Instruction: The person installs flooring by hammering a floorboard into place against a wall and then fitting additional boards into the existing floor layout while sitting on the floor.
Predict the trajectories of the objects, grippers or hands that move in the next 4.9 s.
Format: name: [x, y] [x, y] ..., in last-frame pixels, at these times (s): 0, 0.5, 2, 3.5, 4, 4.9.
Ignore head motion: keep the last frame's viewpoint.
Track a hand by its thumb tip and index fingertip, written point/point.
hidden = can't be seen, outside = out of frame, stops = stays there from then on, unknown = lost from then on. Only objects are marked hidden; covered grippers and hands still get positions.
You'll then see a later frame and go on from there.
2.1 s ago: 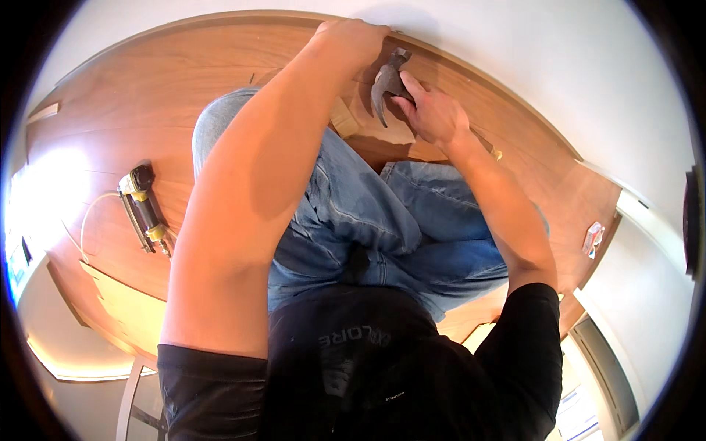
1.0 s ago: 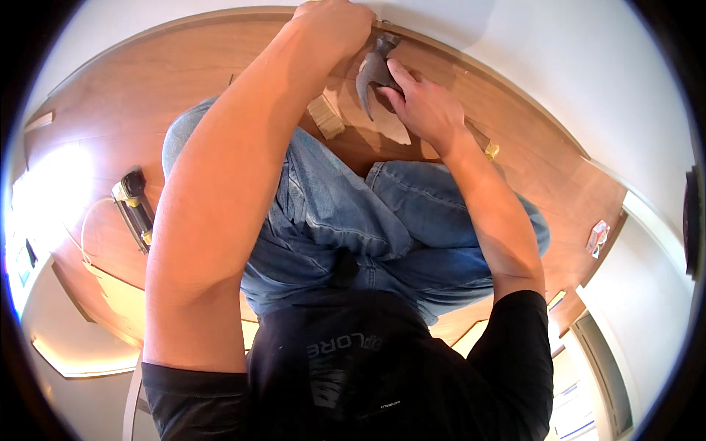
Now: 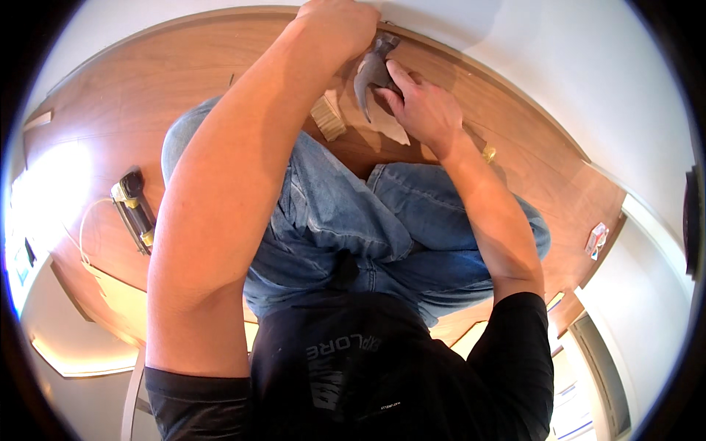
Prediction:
claw hammer with wooden handle: [383, 74] [385, 76] [373, 92] stops
left hand: [351, 54]/[359, 29] [342, 68]/[356, 38] [435, 182]/[440, 170] [429, 160]/[426, 152] [427, 167]/[432, 153] [426, 154]/[428, 145]
right hand: [382, 92]/[390, 65] [384, 93]/[391, 68] [398, 38]/[411, 58] [383, 38]/[397, 58] [388, 38]/[402, 56] [389, 39]/[402, 57]

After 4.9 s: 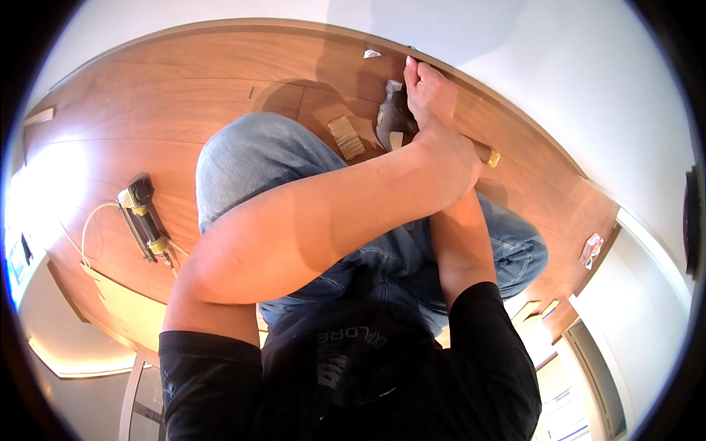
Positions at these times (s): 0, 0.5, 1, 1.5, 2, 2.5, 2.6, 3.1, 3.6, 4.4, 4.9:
small white shim piece: [372, 54] [372, 54] [372, 54] [372, 54] [372, 54] [372, 54] [372, 54] [369, 64] [358, 68] [364, 74] [369, 81]
left hand: [440, 178]/[442, 168] [436, 176]/[438, 168] [442, 171]/[441, 164] [438, 171]/[436, 164] [448, 170]/[446, 167] [458, 170]/[450, 164] [460, 170]/[449, 163] [457, 164]/[450, 158] [456, 158]/[453, 142] [437, 112]/[448, 93] [416, 50]/[413, 38]
right hand: [407, 61]/[418, 79] [408, 57]/[415, 79] [410, 59]/[423, 85] [408, 60]/[418, 82] [380, 73]/[391, 74] [358, 69]/[370, 58] [361, 65]/[375, 58] [368, 66]/[379, 61] [366, 68]/[367, 67] [406, 86]/[422, 86] [414, 84]/[407, 90]

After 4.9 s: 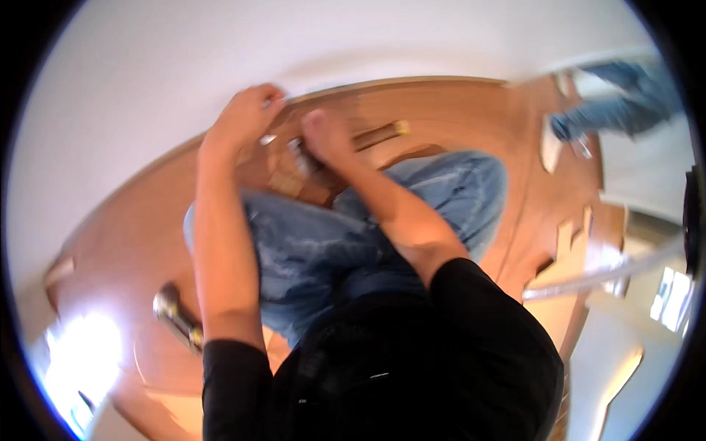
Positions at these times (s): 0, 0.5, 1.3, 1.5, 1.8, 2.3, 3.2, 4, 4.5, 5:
small white shim piece: [268, 139] [262, 135] [258, 124] [290, 110] [306, 115] [322, 126] [334, 111] [329, 121] [290, 101] [288, 100]
left hand: [279, 101]/[276, 95] [258, 143]/[265, 129] [257, 129]/[246, 131] [286, 117]/[280, 119] [302, 121]/[300, 119] [310, 132]/[311, 128] [315, 111]/[315, 110] [322, 117]/[320, 121] [293, 109]/[283, 121] [289, 103]/[273, 119]
right hand: [309, 122]/[310, 129] [332, 122]/[334, 119] [329, 127]/[328, 126] [331, 114]/[329, 118] [314, 114]/[310, 124] [325, 118]/[316, 134] [332, 108]/[330, 118] [333, 118]/[333, 121] [299, 100]/[301, 99] [297, 102]/[298, 98]

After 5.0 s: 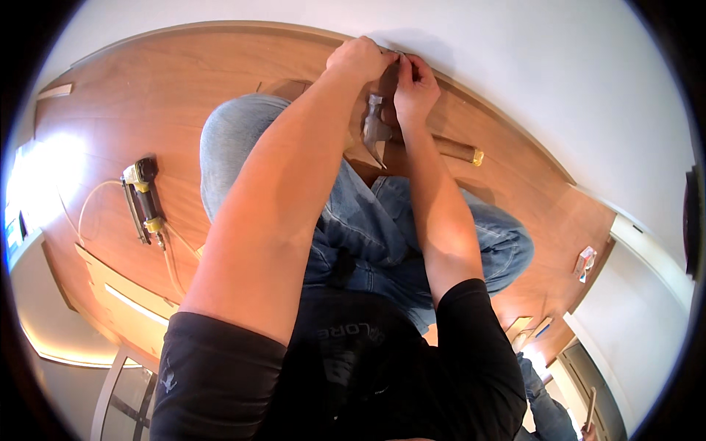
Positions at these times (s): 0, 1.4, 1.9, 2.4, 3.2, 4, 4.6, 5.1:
left hand: [396, 56]/[366, 57] [392, 53]/[367, 49] [397, 53]/[368, 50] [396, 53]/[369, 49] [391, 52]/[367, 49] [352, 52]/[346, 49] [346, 65]/[344, 59] [346, 57]/[341, 52]
right hand: [405, 61]/[406, 58] [385, 70]/[398, 56] [391, 69]/[398, 57] [394, 68]/[406, 60] [391, 68]/[401, 57] [417, 82]/[424, 71] [406, 105]/[405, 101] [403, 105]/[404, 98]

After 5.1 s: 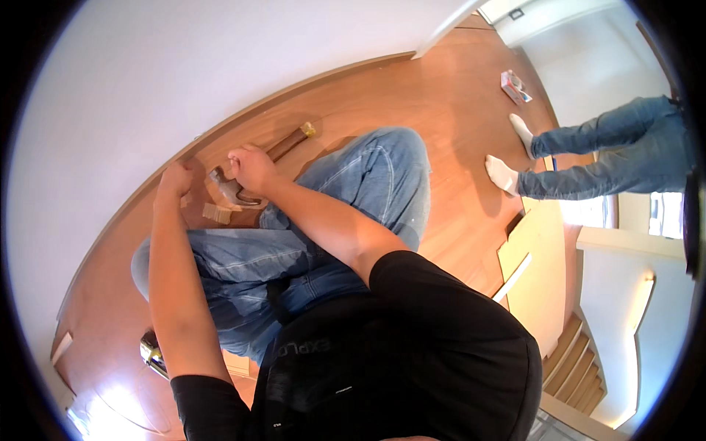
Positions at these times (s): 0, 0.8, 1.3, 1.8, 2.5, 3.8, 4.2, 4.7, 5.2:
left hand: [189, 171]/[187, 170] [191, 174]/[191, 177] [190, 164]/[187, 170] [193, 167]/[187, 174] [190, 169]/[185, 173] [193, 165]/[191, 161] [190, 170]/[188, 163] [221, 160]/[216, 150] [232, 161]/[229, 155]
right hand: [235, 160]/[233, 156] [286, 94]/[296, 91] [278, 98]/[304, 90] [285, 106]/[307, 90] [273, 114]/[291, 100] [247, 132]/[252, 114] [256, 131]/[256, 106] [360, 89]/[361, 72] [321, 103]/[326, 86]

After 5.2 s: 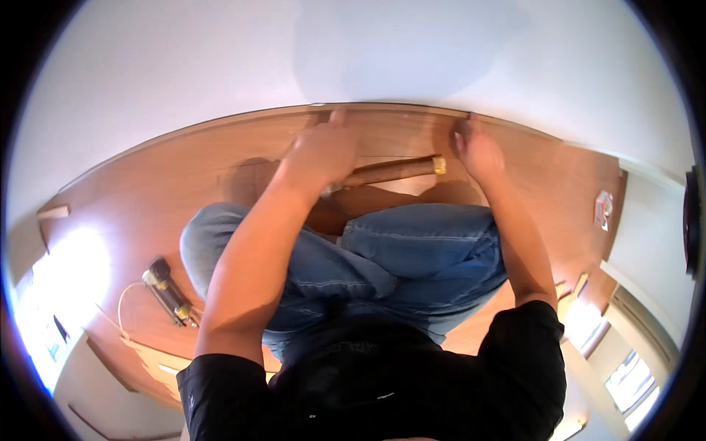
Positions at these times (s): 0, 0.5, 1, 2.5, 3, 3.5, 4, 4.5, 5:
claw hammer with wooden handle: [373, 174] [373, 174] [373, 174] [373, 174] [373, 174] [373, 174] [373, 174] [375, 175] [387, 157]
yellow and black pneumatic nail gun: [169, 292] [169, 292] [169, 292] [169, 292] [169, 292] [169, 292] [169, 292] [166, 285] [171, 327]
left hand: [347, 151]/[345, 138] [371, 160]/[367, 143] [372, 146]/[366, 143] unknown
right hand: [461, 134]/[473, 118] [428, 151]/[433, 146] [428, 150]/[432, 140] [430, 146]/[437, 141] [438, 149]/[443, 141] [449, 147]/[455, 142] [430, 155]/[430, 143] [410, 160]/[404, 136] [414, 152]/[424, 119]

